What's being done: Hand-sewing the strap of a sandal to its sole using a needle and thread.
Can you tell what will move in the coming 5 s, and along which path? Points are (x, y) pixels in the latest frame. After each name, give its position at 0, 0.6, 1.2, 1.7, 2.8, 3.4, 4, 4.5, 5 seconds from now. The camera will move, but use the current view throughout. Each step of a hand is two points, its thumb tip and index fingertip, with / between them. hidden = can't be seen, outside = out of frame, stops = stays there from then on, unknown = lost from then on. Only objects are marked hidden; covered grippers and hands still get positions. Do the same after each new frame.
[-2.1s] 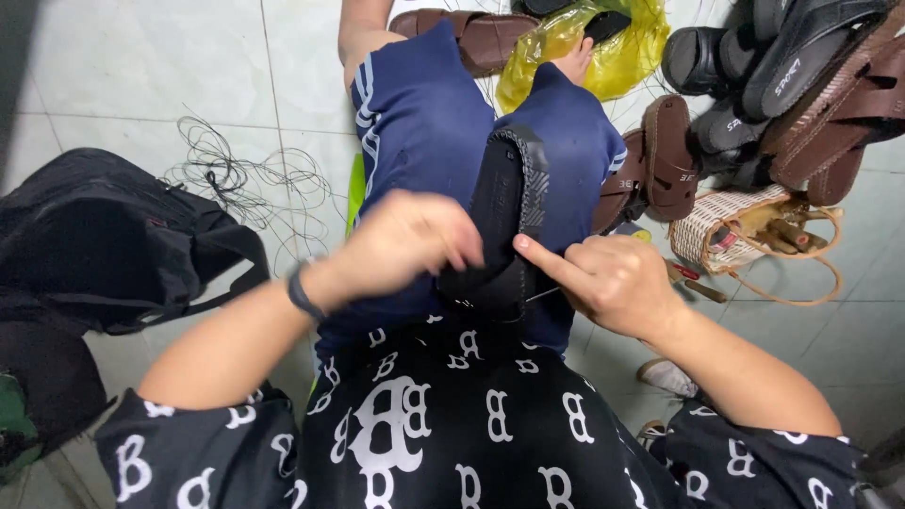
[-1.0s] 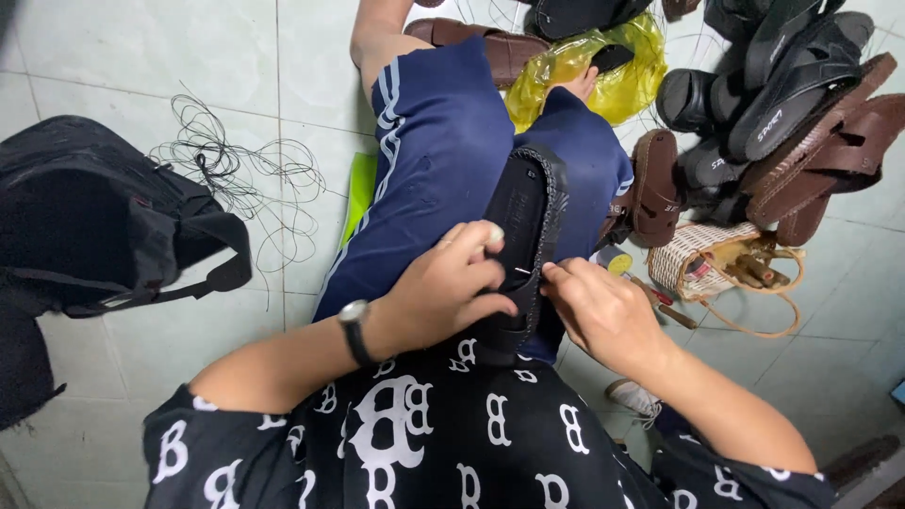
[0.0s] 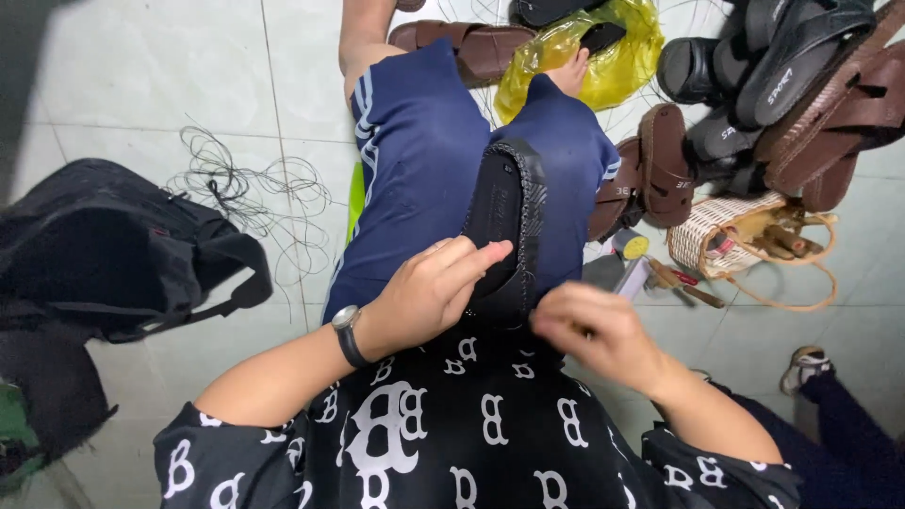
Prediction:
wooden-handled sewing awl: hidden hidden hidden (578, 294) hidden (549, 282) (581, 285) (535, 280) (597, 288)
black sewing thread: hidden (525, 271) (497, 272) (502, 269) hidden (515, 273) (528, 276) (501, 268) (491, 263)
left hand: (476, 265)/(507, 251) (487, 265)/(500, 259) (428, 260)/(458, 256) (473, 264)/(460, 259) (527, 311)/(514, 238) (493, 280)/(507, 277) (495, 276)/(504, 247) (491, 277)/(485, 237) (493, 281)/(499, 255)
right hand: (537, 321)/(528, 318) (555, 282)/(549, 279) (658, 293)/(655, 293) (555, 293)/(553, 263) (571, 291)/(538, 264) (536, 288)/(528, 271) (616, 295)/(572, 265) (545, 296)/(525, 271) (576, 297)/(543, 269)

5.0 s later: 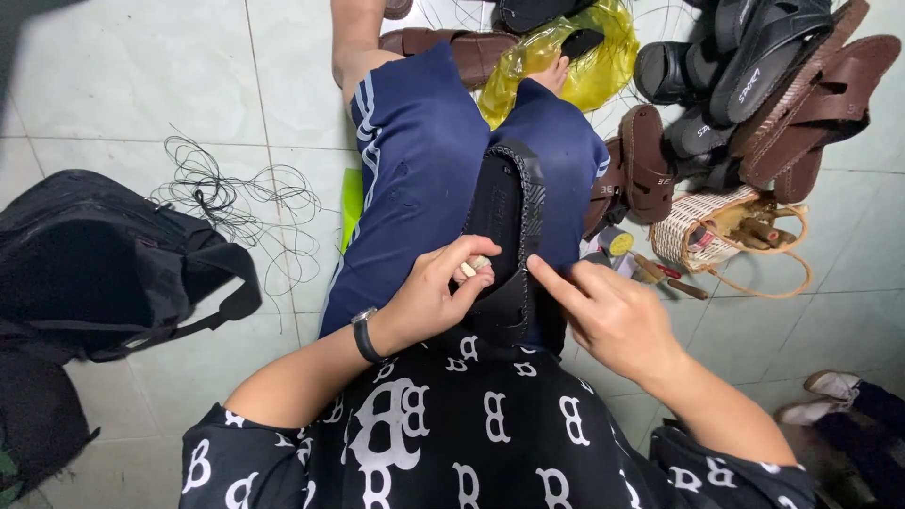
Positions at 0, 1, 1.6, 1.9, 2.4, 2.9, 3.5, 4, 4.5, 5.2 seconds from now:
black sandal: (503, 240) (500, 231) (495, 228) (506, 230) (508, 232) (508, 235) (546, 238) (552, 234) (523, 233) (528, 228)
wooden-handled sewing awl: (595, 278) (740, 291) (565, 280) (577, 262) hidden hidden hidden hidden hidden (573, 268)
black sewing thread: (493, 257) (473, 244) (474, 248) (509, 257) hidden hidden (450, 234) (561, 275) hidden hidden
left hand: (494, 276)/(499, 249) (306, 202)/(333, 145) (436, 201)/(437, 221) (502, 271)/(508, 230) (521, 275)/(520, 236) (520, 276)/(516, 234) (535, 263)/(526, 257) (534, 288)/(543, 262) (531, 302)/(537, 304) (541, 277)/(541, 240)
right hand: (575, 288)/(543, 261) (756, 287)/(749, 285) (554, 264)/(527, 237) (569, 268)/(536, 250) (576, 271)/(539, 251) (557, 277)/(533, 254) (590, 277)/(576, 260) (588, 281)/(577, 266) (575, 276)/(563, 260) (590, 271)/(561, 256)

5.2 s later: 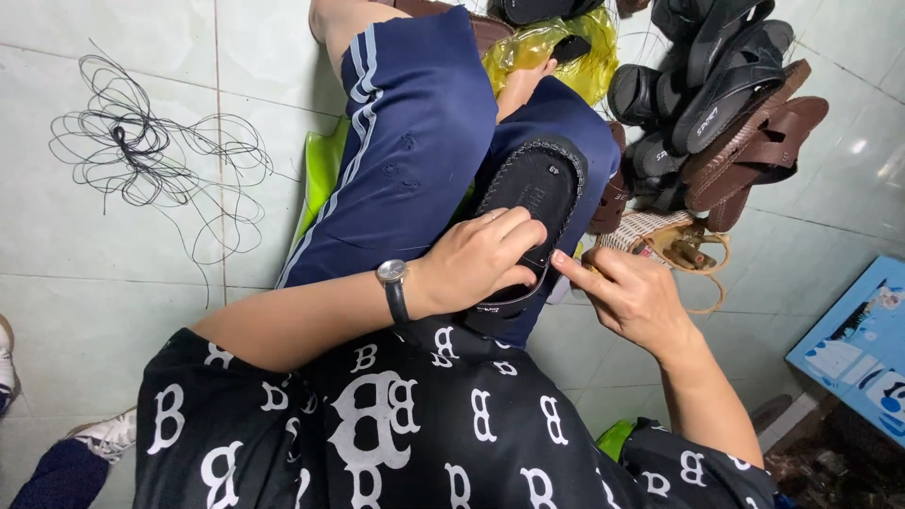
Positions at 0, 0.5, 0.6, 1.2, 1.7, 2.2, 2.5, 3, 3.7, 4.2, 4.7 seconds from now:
black sandal: (527, 226) (522, 228) (524, 228) (522, 234) (510, 226) (516, 229) (514, 227) (516, 231) (514, 225) (521, 242) (509, 226)
wooden-handled sewing awl: (568, 271) (565, 270) (566, 270) (564, 268) (563, 267) (565, 267) (563, 267) (561, 267) (626, 260) (632, 317) (684, 332)
black sewing thread: hidden hidden hidden hidden hidden hidden hidden hidden (560, 251) (575, 275) (590, 283)
left hand: (534, 277)/(541, 240) (532, 280)/(539, 238) (533, 280)/(539, 239) (531, 283)/(534, 242) (441, 179)/(439, 163) (527, 287)/(542, 285) (496, 272)/(519, 239) (523, 297)/(542, 299) (509, 243)/(527, 211) (543, 298)/(567, 226) (569, 290)/(572, 281)
right hand: (584, 277)/(559, 259) (563, 272)/(548, 259) (565, 275)/(550, 260) (577, 277)/(551, 262) (559, 270)/(550, 251) (554, 270)/(545, 249) (551, 270)/(546, 250) (554, 268)/(545, 247) (635, 277)/(597, 250) (640, 326)/(628, 290) (661, 335)/(703, 308)

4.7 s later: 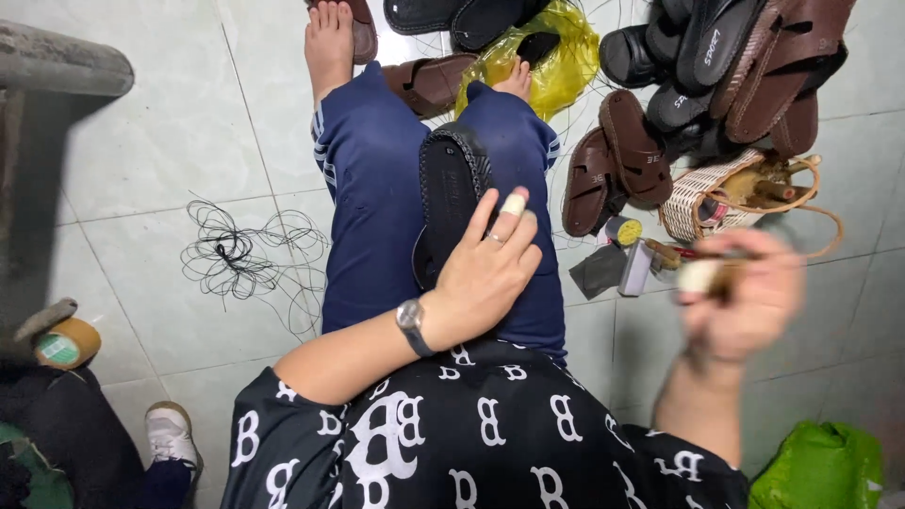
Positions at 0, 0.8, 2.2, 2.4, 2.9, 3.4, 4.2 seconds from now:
black sandal: (452, 215) (430, 246) (414, 233) (414, 229) (412, 225) (426, 228) (432, 229)
wooden-handled sewing awl: (724, 274) (471, 314) hidden hidden hidden (454, 240) (463, 243)
black sewing thread: (601, 252) hidden hidden hidden hidden (361, 248) (406, 248)
left hand: (534, 256)/(531, 246) (270, 275)/(223, 234) (423, 282)/(395, 180) (420, 280)/(391, 176) (409, 272)/(380, 166) (340, 264)/(347, 263) (397, 260)/(386, 215)
right hand: (691, 283)/(745, 242) (432, 335)/(450, 301) (462, 255)/(432, 230) (462, 249)/(426, 222) (449, 247)/(431, 221) (445, 255)/(440, 229) (455, 260)/(443, 237)

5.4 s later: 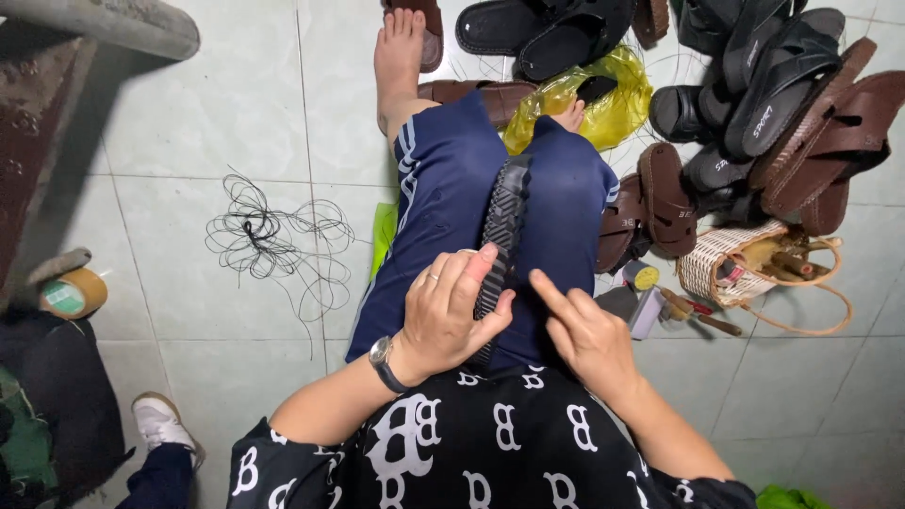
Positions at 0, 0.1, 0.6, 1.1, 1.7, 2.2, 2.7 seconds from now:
wooden-handled sewing awl: hidden hidden (558, 271) (854, 388) (583, 299) (551, 288) (860, 382)
left hand: (511, 290)/(496, 244) (515, 290)/(501, 244) (522, 283)/(532, 229) (512, 277)/(520, 228) (527, 295)/(502, 215) (518, 290)/(508, 223) (520, 293)/(479, 216)
right hand: (555, 310)/(535, 275) (571, 319)/(551, 282) (567, 254)/(535, 260) (896, 374)/(893, 366) (562, 301)/(560, 256) (557, 268)/(526, 267) (877, 359)/(867, 348)

